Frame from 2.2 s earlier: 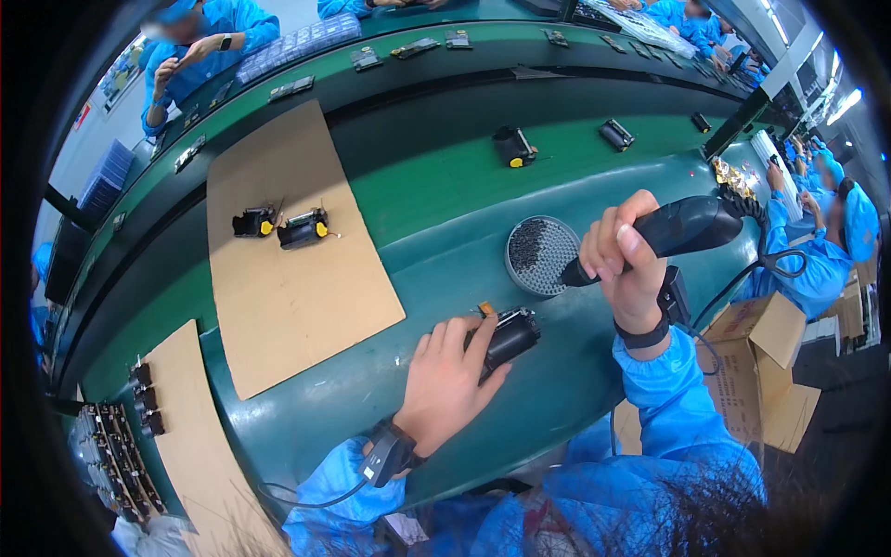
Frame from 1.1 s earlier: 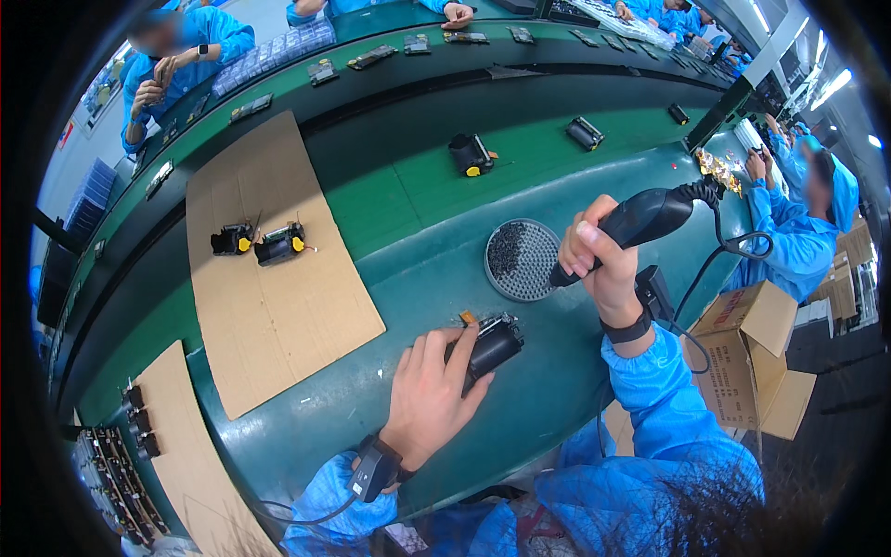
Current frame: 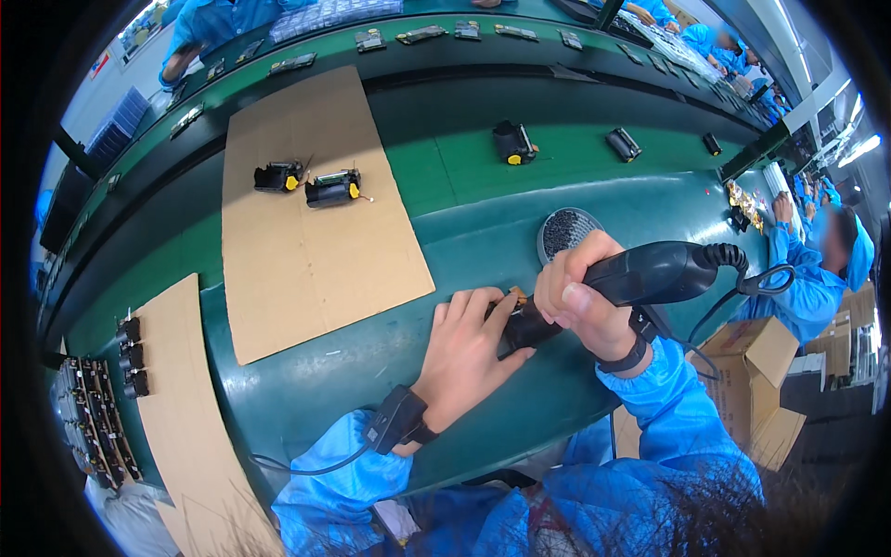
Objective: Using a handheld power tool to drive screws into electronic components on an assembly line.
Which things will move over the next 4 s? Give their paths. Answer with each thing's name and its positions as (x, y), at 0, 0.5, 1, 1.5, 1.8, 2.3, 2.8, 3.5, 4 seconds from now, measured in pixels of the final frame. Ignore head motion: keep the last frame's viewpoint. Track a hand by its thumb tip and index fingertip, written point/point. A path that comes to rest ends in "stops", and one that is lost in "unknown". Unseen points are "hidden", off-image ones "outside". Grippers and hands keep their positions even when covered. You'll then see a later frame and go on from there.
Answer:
black electric screwdriver: (633, 278) (624, 281) (614, 277) (702, 261) (698, 270) (704, 292) (699, 288) (699, 285) (665, 272)
black component with yellow gear: (523, 324) (521, 326) (521, 329) (532, 322) (535, 316) (405, 338) (181, 399) (136, 373) (147, 415)
black component with yellow gear: (514, 143) (514, 143) (514, 143) (514, 143) (514, 143) (514, 143) (514, 143) (514, 143) (496, 150)
left hand: (525, 352)/(517, 298) (525, 352)/(514, 304) (525, 354)/(515, 305) (518, 356)/(513, 300) (508, 348)/(506, 303) (399, 378)/(407, 326) (203, 405)/(157, 353) (149, 371)/(108, 359) (401, 177)/(451, 149)
right hand: (566, 295)/(576, 279) (549, 298)/(564, 288) (530, 302)/(550, 299) (670, 267)/(669, 263) (667, 276)/(667, 273) (670, 295)/(673, 291) (675, 286)/(673, 282) (674, 283)/(672, 279) (621, 281)/(631, 281)

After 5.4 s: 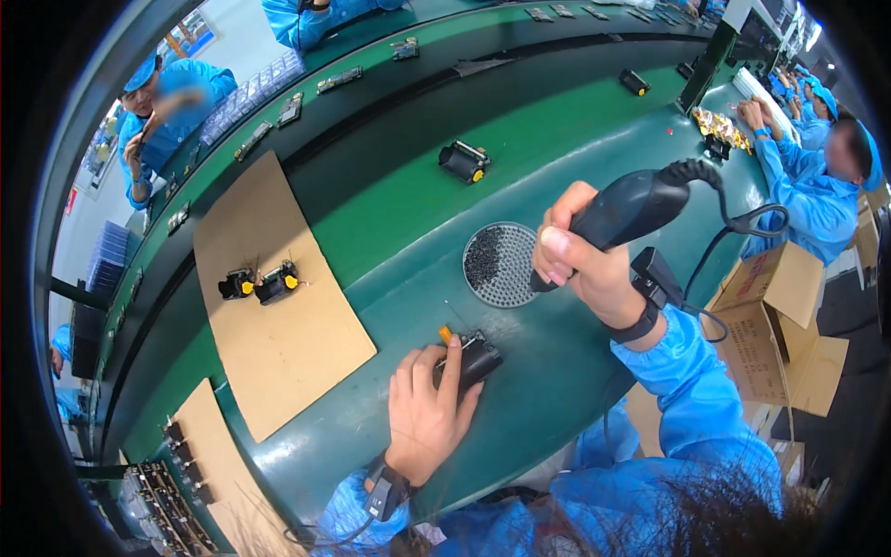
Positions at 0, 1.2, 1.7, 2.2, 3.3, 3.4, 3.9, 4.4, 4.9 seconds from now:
black electric screwdriver: (615, 219) (644, 222) (561, 303) (547, 303) (621, 228) (620, 226) (607, 229) (618, 225) (531, 325)
right hand: (546, 235)/(563, 232) (606, 213)/(607, 215) (490, 337)/(507, 312) (475, 339)/(492, 315) (570, 230)/(577, 221) (571, 225)/(580, 220) (555, 236)/(565, 232) (565, 226)/(573, 223) (484, 342)/(499, 316)

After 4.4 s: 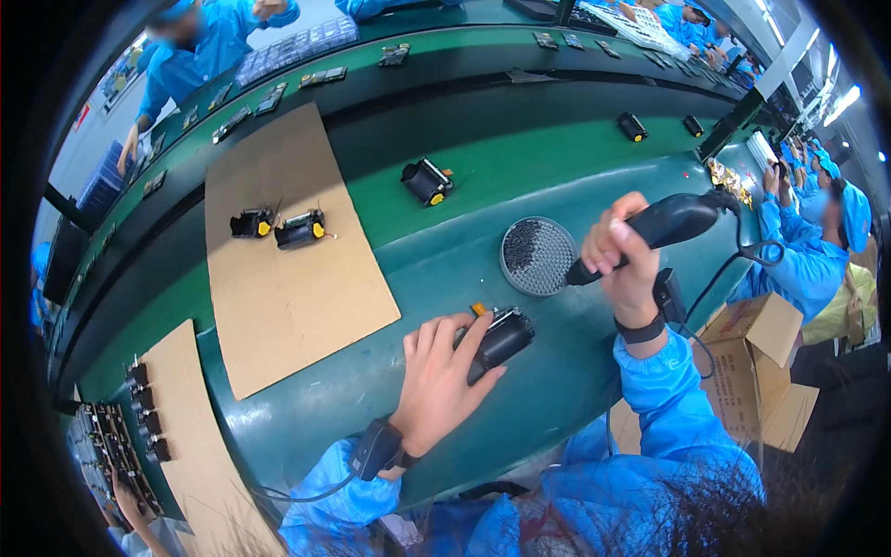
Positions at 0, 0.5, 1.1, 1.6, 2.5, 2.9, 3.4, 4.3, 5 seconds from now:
black electric screwdriver: (654, 231) (604, 285) (577, 300) (573, 299) (658, 261) (638, 285) (646, 275) (627, 275) (611, 281)
black component with yellow gear: (497, 341) (492, 341) (493, 342) (493, 341) (506, 343) (396, 371) (175, 472) (165, 472) (165, 472)
black component with yellow gear: (427, 181) (427, 181) (427, 181) (427, 181) (427, 181) (427, 181) (427, 181) (427, 181) (372, 202)
left hand: (497, 372)/(487, 316) (497, 371)/(478, 312) (501, 370)/(482, 314) (502, 368)/(482, 317) (502, 375)/(489, 325) (412, 404)/(410, 355) (194, 470)/(137, 449) (189, 406)/(152, 392) (373, 222)/(352, 183)
right hand: (612, 224)/(616, 224) (561, 296)/(569, 279) (511, 320)/(527, 301) (494, 325)/(517, 309) (620, 275)/(625, 272) (593, 317)/(593, 299) (602, 296)/(600, 284) (579, 309)/(584, 276) (568, 311)/(578, 286)

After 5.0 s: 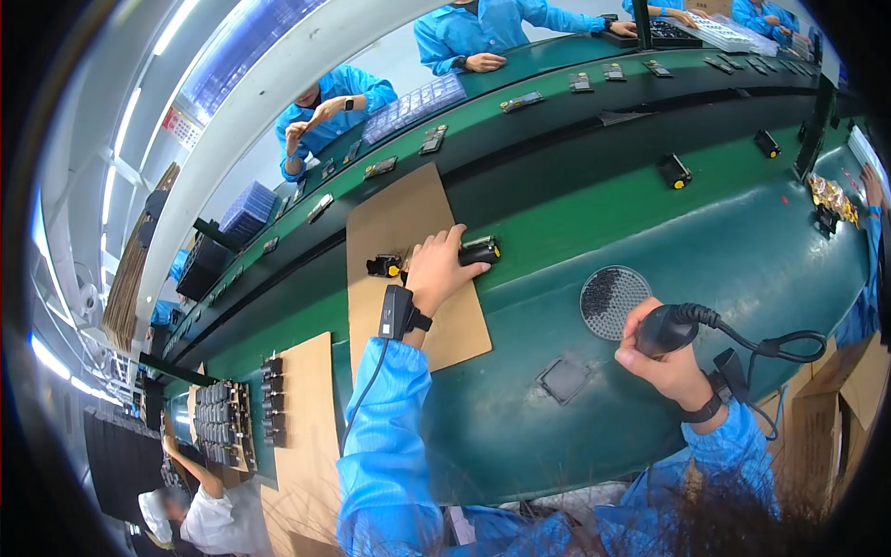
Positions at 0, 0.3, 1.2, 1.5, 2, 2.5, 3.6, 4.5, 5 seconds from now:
black electric screwdriver: (664, 330) (664, 324) (656, 326) (700, 273) (688, 259) (682, 264) (608, 314) (616, 309) (705, 270)
black component with yellow gear: (477, 252) (473, 259) (568, 373) (562, 364) (554, 363) (553, 364) (545, 367) stops
left hand: (481, 267)/(463, 234) (476, 277)/(466, 248) (569, 399)/(551, 356) (559, 394)/(557, 346) (558, 394)/(559, 352) stops
right hand: (618, 358)/(631, 334) (617, 354)/(629, 330) (636, 359)/(630, 328) (722, 294)/(649, 272) (738, 270)/(659, 257) (721, 282)/(651, 265) (667, 346)/(572, 311) (670, 342)/(574, 308) (759, 287)/(679, 259)

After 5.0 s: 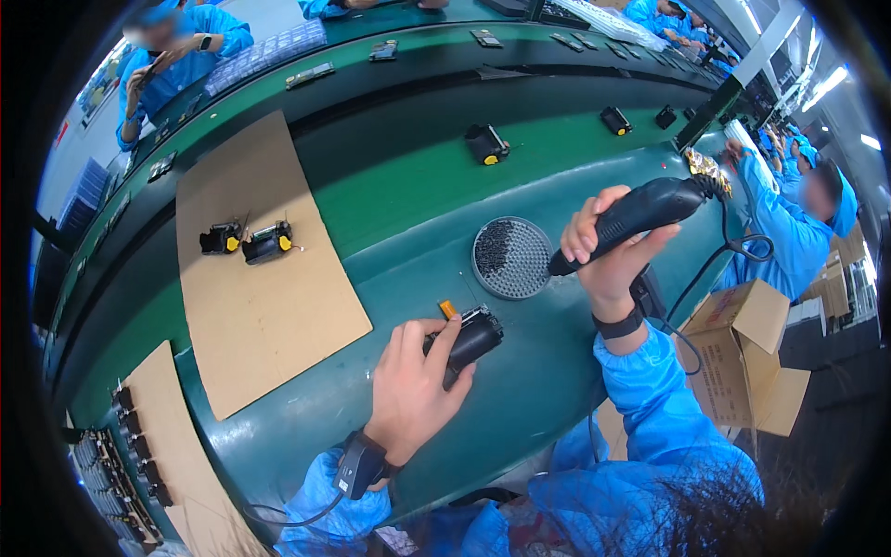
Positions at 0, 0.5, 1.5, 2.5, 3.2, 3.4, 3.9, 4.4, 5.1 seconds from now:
black electric screwdriver: (632, 219) (622, 221) (548, 300) (524, 310) (636, 269) (630, 269) (640, 270) (642, 274) (608, 265)
black component with yellow gear: (466, 340) (465, 340) (462, 339) (459, 342) (358, 386) (362, 386) (175, 525) (170, 511) (176, 520)
black component with yellow gear: (486, 143) (486, 143) (486, 143) (486, 143) (486, 143) (486, 143) (486, 143) (486, 143) (402, 183)
right hand: (690, 234)/(601, 207) (677, 232)/(591, 210) (641, 331)/(494, 300) (587, 356)/(456, 311) (693, 278)/(610, 268) (686, 272)/(606, 267) (688, 266)/(616, 265) (693, 268)/(621, 268) (654, 272)/(559, 286)

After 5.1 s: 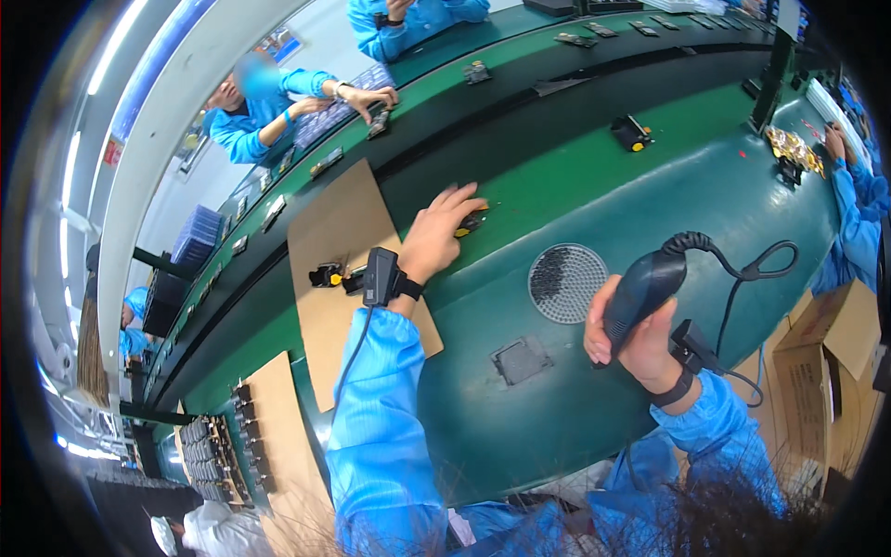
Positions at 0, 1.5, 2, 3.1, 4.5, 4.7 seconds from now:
black electric screwdriver: (639, 295) (663, 227) (631, 233) (567, 296) (639, 244) (637, 248)
black component with yellow gear: (468, 220) (512, 355) (508, 358) (500, 360) stops
left hand: (447, 238)/(482, 204) (529, 381)/(513, 332) (524, 383)/(510, 336) stops
right hand: (684, 304)/(594, 315) (726, 238)/(622, 229) (677, 251)/(596, 239) (639, 324)/(523, 302) (696, 261)/(610, 236) (692, 265)/(606, 238)

